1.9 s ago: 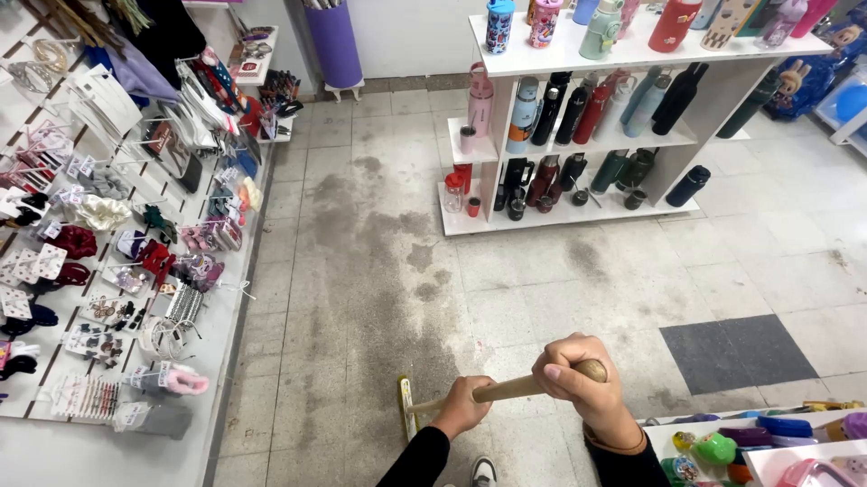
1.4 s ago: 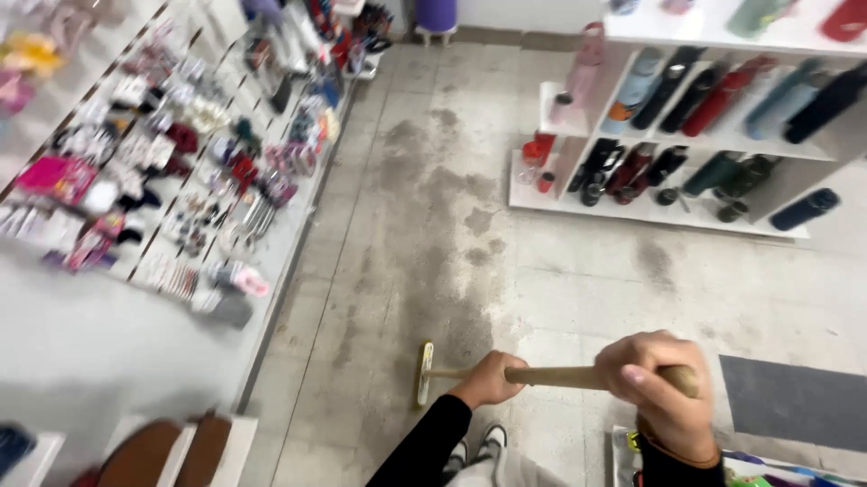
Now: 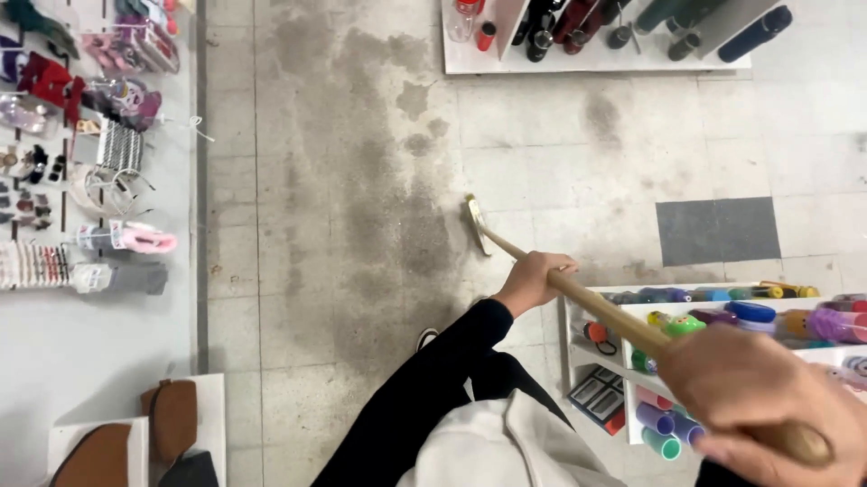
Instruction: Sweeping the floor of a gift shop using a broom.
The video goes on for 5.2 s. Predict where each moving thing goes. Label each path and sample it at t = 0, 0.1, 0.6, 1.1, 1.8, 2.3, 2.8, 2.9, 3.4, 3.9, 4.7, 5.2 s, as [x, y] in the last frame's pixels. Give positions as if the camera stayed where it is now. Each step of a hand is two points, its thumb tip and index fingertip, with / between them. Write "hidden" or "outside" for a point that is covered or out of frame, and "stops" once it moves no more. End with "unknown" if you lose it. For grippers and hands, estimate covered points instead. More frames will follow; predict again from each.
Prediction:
yellow broom with wooden handle: [585, 298] [583, 296] [692, 215] [677, 180] [577, 111] [609, 25] [560, 51] [582, 31] outside outside outside outside
left hand: [574, 277]/[578, 275] [568, 279]/[574, 277] [614, 232]/[622, 234] [588, 214]/[599, 212] [514, 156]/[522, 158] [557, 104]/[566, 102] [511, 124]/[520, 122] [541, 106]/[547, 107] [458, 56]/[466, 59] [626, 9]/[633, 14] [607, 20]/[618, 22] [553, 40]/[562, 49]
right hand: [695, 418]/[741, 436] [744, 423]/[787, 429] outside outside [757, 39]/[759, 34] outside outside outside outside outside outside outside

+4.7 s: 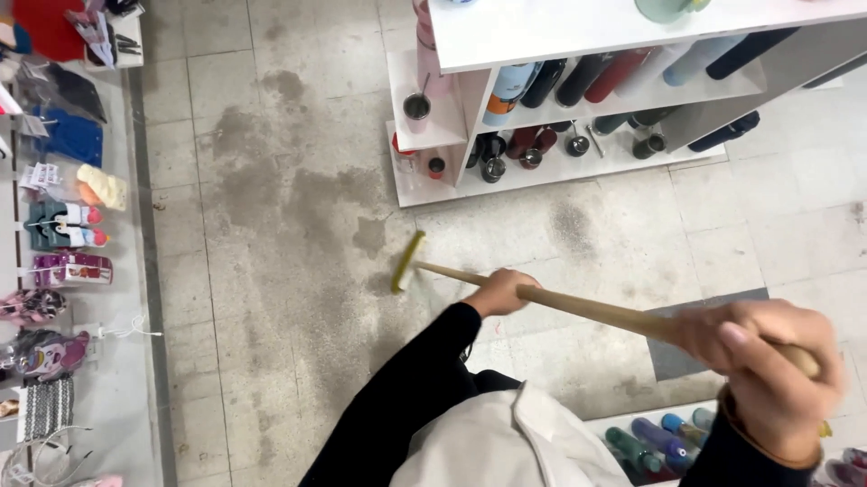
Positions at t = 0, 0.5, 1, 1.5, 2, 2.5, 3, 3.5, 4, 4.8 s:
yellow broom with wooden handle: [576, 306] [502, 378] [459, 456] [461, 475] outside outside outside outside outside [848, 322]
left hand: [529, 295]/[541, 295] [463, 356]/[474, 362] [477, 395]/[479, 409] [483, 417]/[483, 428] [543, 454]/[542, 462] outside [772, 486]/outside [820, 454]/[830, 463] [845, 439]/[857, 443] [701, 320]/[709, 321]
right hand: [718, 330]/[757, 370] outside outside outside outside outside outside outside outside outside

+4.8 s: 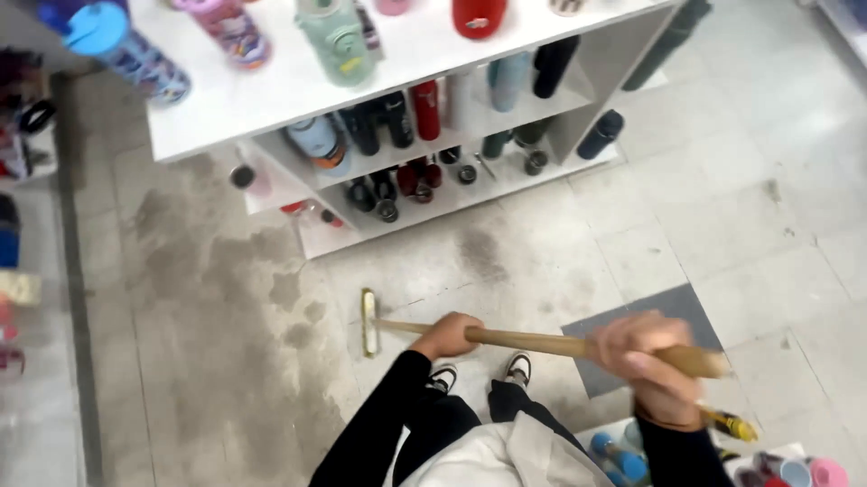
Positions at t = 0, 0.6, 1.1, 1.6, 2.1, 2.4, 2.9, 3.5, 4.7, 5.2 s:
yellow broom with wooden handle: [522, 341] [663, 325] [568, 311] [525, 294] [714, 281] [610, 272] [580, 236] [782, 207] outside outside
left hand: [474, 346]/[482, 347] [615, 327]/[625, 333] [522, 302]/[531, 296] [502, 283]/[511, 277] [636, 282]/[644, 286] [544, 279]/[555, 271] [535, 250]/[543, 243] [695, 233]/[707, 224] [853, 179]/[861, 176] outside
right hand: [625, 369]/[644, 387] [786, 342]/[855, 355] [689, 331]/[711, 350] [600, 300]/[624, 318] outside [778, 273]/[796, 293] [709, 223]/[730, 238] outside outside outside

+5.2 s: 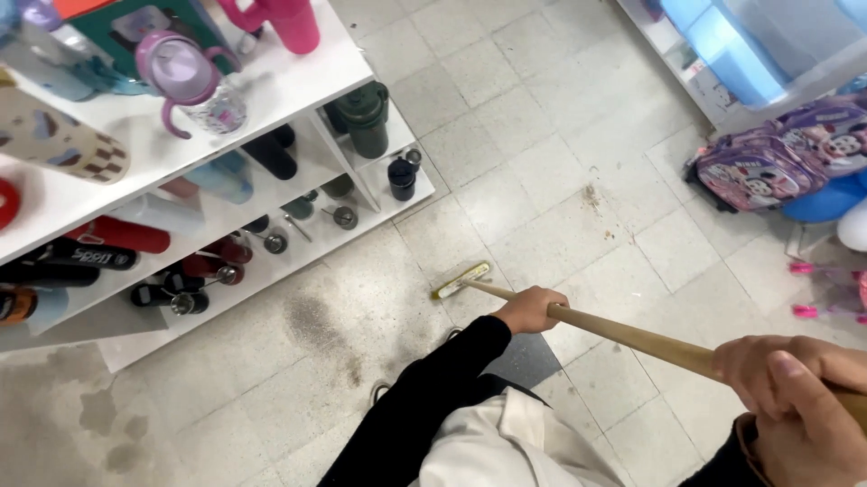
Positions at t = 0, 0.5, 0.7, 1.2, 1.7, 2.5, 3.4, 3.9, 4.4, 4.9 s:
yellow broom with wooden handle: [610, 329] [313, 382] [249, 463] [315, 419] outside outside outside outside outside outside
left hand: [553, 318]/[563, 318] [324, 356]/[327, 353] [276, 420]/[279, 414] [348, 380]/[354, 377] [318, 430]/[318, 419] [328, 454]/[329, 453] outside [438, 472]/[441, 468] outside/[440, 486] [480, 476]/[479, 478]
right hand: [776, 357]/[803, 412] [328, 400]/[364, 411] outside outside outside outside outside outside outside outside

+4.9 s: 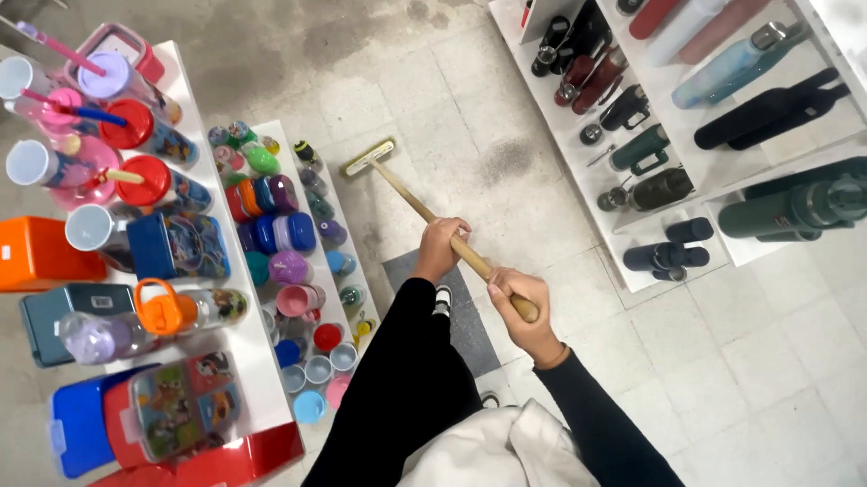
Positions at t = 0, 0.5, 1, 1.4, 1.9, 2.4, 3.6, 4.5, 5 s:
yellow broom with wooden handle: [458, 245] outside outside [547, 389] outside outside outside outside outside
left hand: [468, 236]/[469, 233] [546, 421]/[553, 426] [564, 402]/[572, 403] [573, 402]/[574, 399] [574, 485]/[568, 483] [617, 473]/[626, 479] outside outside outside
right hand: [487, 282]/[504, 313] outside outside outside outside outside outside outside outside

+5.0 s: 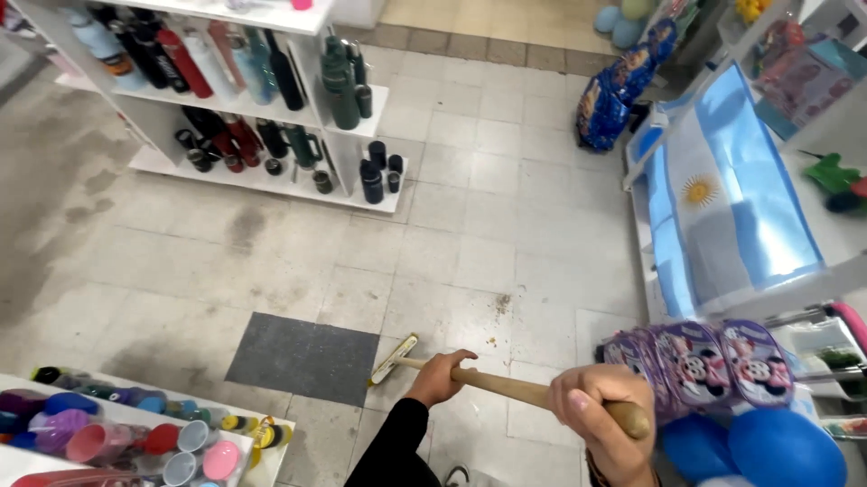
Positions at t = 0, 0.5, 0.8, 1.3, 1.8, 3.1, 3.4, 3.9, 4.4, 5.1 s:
yellow broom with wooden handle: [501, 386] [269, 313] [309, 309] [375, 314] [139, 293] [242, 290] [259, 294] [432, 362] [666, 451] [639, 360]
left hand: [471, 373]/[475, 362] [332, 316]/[332, 313] [341, 309]/[340, 309] [379, 338]/[376, 342] [229, 296]/[229, 290] [281, 278]/[290, 273] [322, 305]/[328, 304] [425, 349]/[433, 349] [583, 430]/[589, 432] [622, 364]/[630, 367]
right hand: [567, 395]/[600, 427] [306, 337]/[328, 348] [313, 312]/[336, 328] [343, 256]/[369, 284] [178, 295]/[199, 313] [220, 293]/[243, 317] [289, 316]/[307, 335] [467, 375]/[494, 399] outside [714, 383]/[716, 421]

